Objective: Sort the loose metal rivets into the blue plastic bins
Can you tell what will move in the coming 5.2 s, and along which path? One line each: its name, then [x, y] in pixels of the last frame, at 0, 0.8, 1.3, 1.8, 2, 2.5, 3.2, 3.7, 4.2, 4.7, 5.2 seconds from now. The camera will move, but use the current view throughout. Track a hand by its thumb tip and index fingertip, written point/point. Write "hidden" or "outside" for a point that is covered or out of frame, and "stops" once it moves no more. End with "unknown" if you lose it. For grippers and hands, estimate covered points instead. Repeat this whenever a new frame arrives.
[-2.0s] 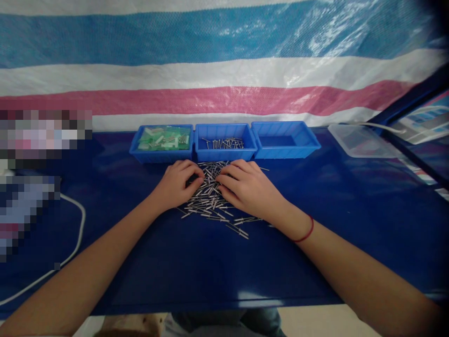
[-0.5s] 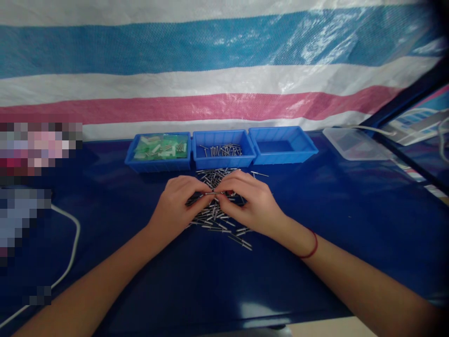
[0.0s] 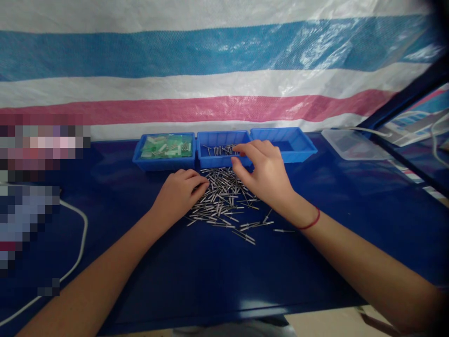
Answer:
silver metal rivet: hidden hidden [220, 187] [221, 185] [233, 144] hidden hidden hidden hidden hidden hidden
left hand: [207, 186]/[208, 186] [205, 183]/[205, 185] [222, 192]/[224, 191] [219, 189]/[215, 184] [206, 182]/[209, 175] [217, 199]/[218, 195] [217, 197]/[216, 191] [216, 196]/[218, 189] [221, 192]/[219, 190] [217, 189]/[217, 188] [211, 188]/[216, 185]
right hand: [235, 159]/[231, 152] [221, 192]/[221, 189] [225, 188]/[221, 187] [228, 185]/[221, 189] [238, 152]/[233, 156] [229, 189]/[226, 189] [227, 190]/[227, 188] [226, 189]/[225, 189] [224, 190]/[222, 195] [225, 194]/[226, 194] [235, 142]/[235, 143]

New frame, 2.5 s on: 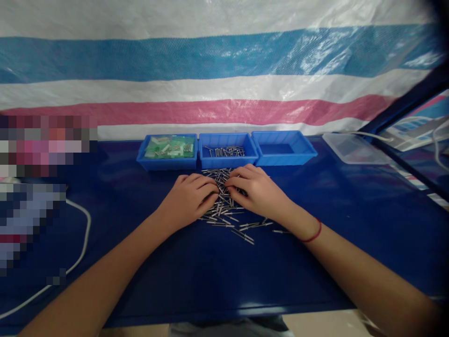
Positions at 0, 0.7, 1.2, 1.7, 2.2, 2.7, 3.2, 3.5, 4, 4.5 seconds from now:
left hand: [218, 198]/[219, 195] [218, 196]/[217, 191] [217, 196]/[219, 189] [222, 192]/[220, 190] [217, 189]/[218, 187] [212, 188]/[217, 185] [217, 198]/[219, 194] [217, 197]/[220, 193] [221, 197]/[223, 190] [220, 198]/[223, 195]
right hand: [230, 189]/[226, 189] [228, 190]/[227, 189] [227, 189]/[226, 189] [225, 190]/[223, 194] [226, 193]/[227, 194] [237, 143]/[236, 144] [230, 189]/[229, 190] stops

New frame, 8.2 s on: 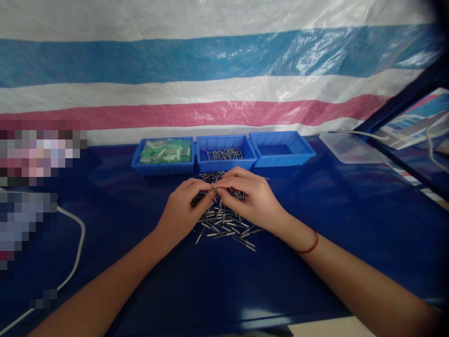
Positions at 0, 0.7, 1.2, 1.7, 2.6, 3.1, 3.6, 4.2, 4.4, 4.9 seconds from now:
pile of metal rivets: [222, 212] [222, 212] [222, 212] [224, 204] [232, 206] stops
silver metal rivet: hidden hidden hidden hidden hidden hidden hidden [246, 186] [237, 183] [228, 182]
left hand: [214, 194]/[215, 192] [208, 225]/[203, 180] [213, 238]/[214, 191] [216, 227]/[216, 197] [218, 237]/[222, 206] [232, 226]/[240, 203] [230, 222]/[233, 202] [231, 206]/[230, 188] [237, 188]/[235, 186] [229, 188]/[225, 187]
right hand: [221, 192]/[213, 191] [246, 164]/[243, 170] [242, 196]/[235, 195] [234, 200]/[227, 188] [264, 234]/[257, 186] [256, 200]/[250, 199] [248, 197]/[249, 198] [254, 187]/[248, 193] [246, 184]/[241, 189] [233, 187]/[230, 185]

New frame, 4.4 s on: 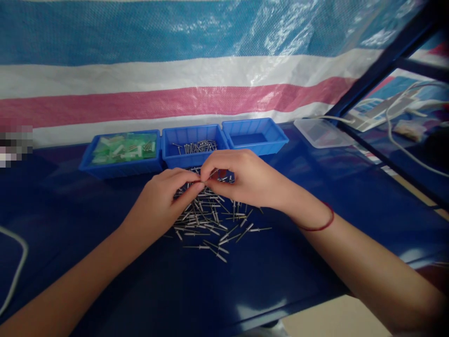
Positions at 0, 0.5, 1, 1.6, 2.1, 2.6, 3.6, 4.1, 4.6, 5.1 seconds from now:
pile of metal rivets: [206, 210] [206, 210] [206, 210] [206, 210] [206, 210] [199, 202] [187, 211] [175, 206] [200, 202] [194, 198]
silver metal rivet: [203, 181] [192, 181] [192, 189] [205, 136] hidden hidden hidden hidden hidden hidden
left hand: [203, 187]/[204, 184] [194, 187]/[192, 186] [197, 192]/[197, 192] [165, 192]/[169, 185] [184, 220]/[191, 192] [188, 218]/[187, 188] [176, 261]/[169, 174] [181, 255]/[176, 180] [199, 247]/[192, 183] [188, 197]/[191, 179]
right hand: [211, 181]/[205, 189] [195, 187]/[194, 185] [196, 192]/[186, 191] [213, 141]/[209, 148] [218, 169]/[216, 174] [204, 196]/[202, 182] [205, 260]/[198, 190] [186, 202]/[180, 194] [239, 248]/[231, 186] [191, 206]/[186, 185]

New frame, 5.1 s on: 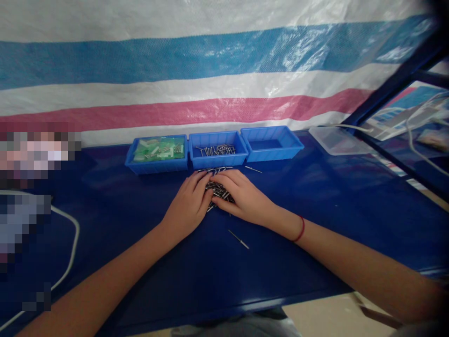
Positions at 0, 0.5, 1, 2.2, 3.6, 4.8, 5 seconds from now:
silver metal rivet: [240, 240] [232, 216] [225, 194] [216, 194] hidden hidden hidden
left hand: [212, 191]/[214, 176] [195, 176]/[198, 168] [229, 203]/[233, 204] [217, 202]/[217, 197] [223, 198]/[226, 196] [215, 199]/[213, 192] [219, 211]/[213, 203]
right hand: [215, 199]/[210, 181] [237, 235]/[240, 237] [225, 194]/[233, 203] [230, 194]/[228, 199] [230, 192]/[229, 192] [267, 144]/[258, 153] [245, 168]/[242, 174]

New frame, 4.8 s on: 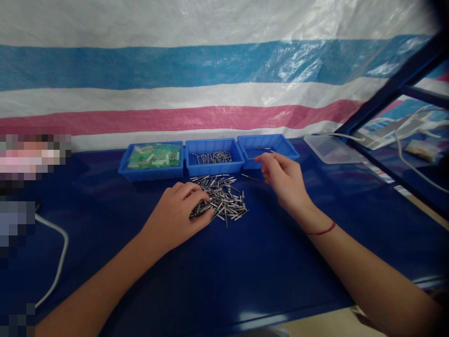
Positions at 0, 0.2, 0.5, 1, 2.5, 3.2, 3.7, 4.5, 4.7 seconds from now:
silver metal rivet: hidden hidden hidden [192, 255] [192, 255] [192, 255] [192, 255] [247, 248] [221, 212]
left hand: [211, 210]/[209, 202] [215, 221]/[209, 212] [211, 215]/[208, 214] [212, 216]/[208, 214] [217, 201]/[216, 200] [220, 208]/[216, 202] [240, 268]/[248, 253] [239, 250]/[243, 249] [217, 213]/[224, 210]
right hand: [264, 154]/[254, 162] [242, 177]/[238, 183] [231, 196]/[228, 204] [229, 203]/[226, 210] [226, 203]/[225, 200] [226, 207]/[221, 209] [268, 151]/[256, 155] [238, 188]/[232, 194] [224, 221]/[218, 221]

